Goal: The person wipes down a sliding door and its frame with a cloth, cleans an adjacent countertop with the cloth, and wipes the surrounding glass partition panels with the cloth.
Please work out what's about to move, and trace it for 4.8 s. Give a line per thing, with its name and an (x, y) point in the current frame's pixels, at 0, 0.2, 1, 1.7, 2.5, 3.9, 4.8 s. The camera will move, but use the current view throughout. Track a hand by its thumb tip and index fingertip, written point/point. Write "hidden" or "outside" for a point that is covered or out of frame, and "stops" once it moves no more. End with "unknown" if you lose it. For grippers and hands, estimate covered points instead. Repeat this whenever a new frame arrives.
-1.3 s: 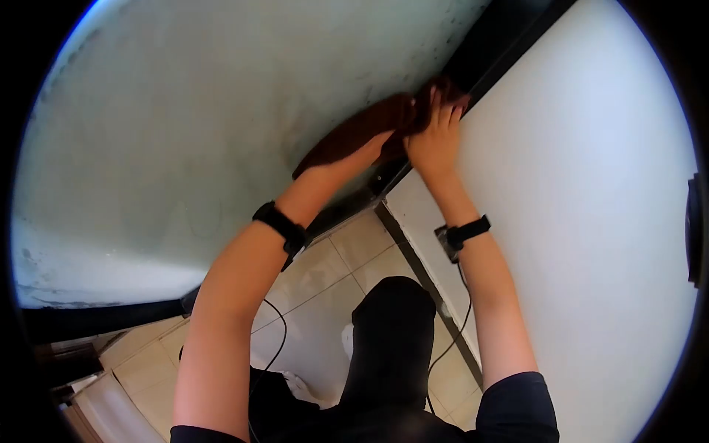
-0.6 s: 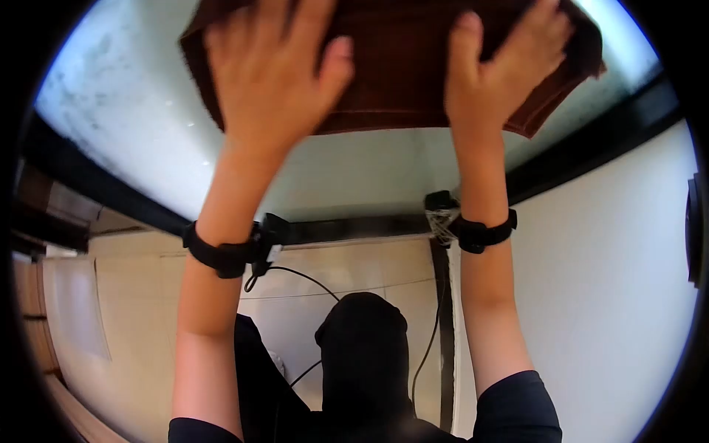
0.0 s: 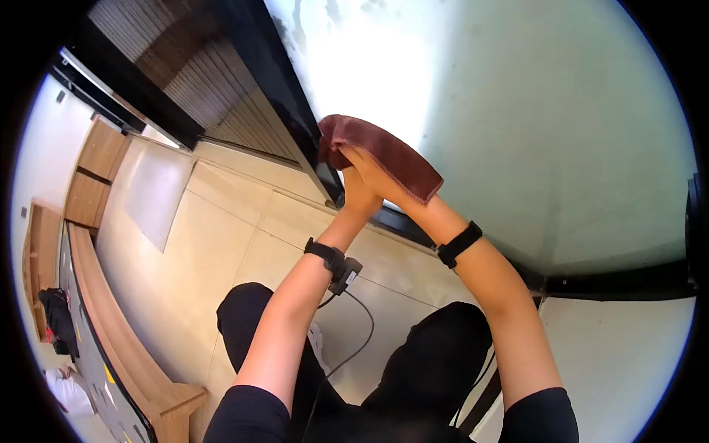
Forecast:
brown cloth: (377, 153) (369, 79) (177, 47) (267, 87) (269, 137) (249, 93) (308, 89)
left hand: (383, 162)/(354, 130) (380, 93)/(356, 51) (193, 72)/(176, 60) (263, 109)/(261, 96) (277, 133)/(276, 137) (267, 98)/(260, 104) (301, 95)/(262, 83)
right hand: (335, 144)/(326, 139) (338, 91)/(328, 49) (183, 67)/(153, 14) (257, 104)/(247, 62) (256, 156)/(253, 145) (243, 105)/(226, 97) (345, 73)/(312, 34)

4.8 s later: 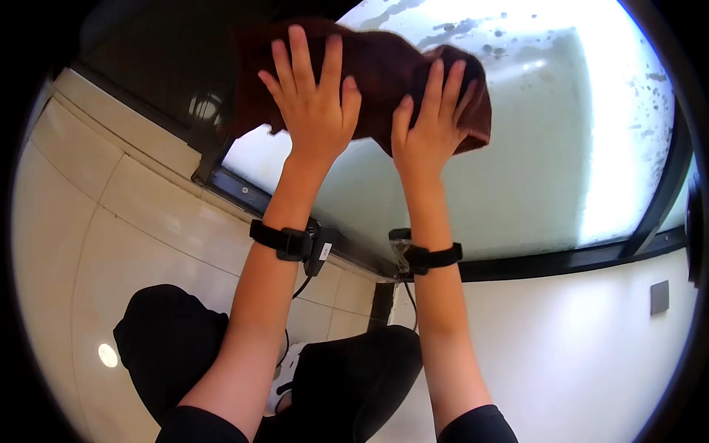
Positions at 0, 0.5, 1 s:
brown cloth: (371, 83) (380, 139) (342, 153)
left hand: (350, 78)/(329, 32) (379, 152)/(396, 114) (333, 157)/(339, 135)
right hand: (407, 96)/(436, 61) (385, 156)/(409, 131) (326, 165)/(332, 138)

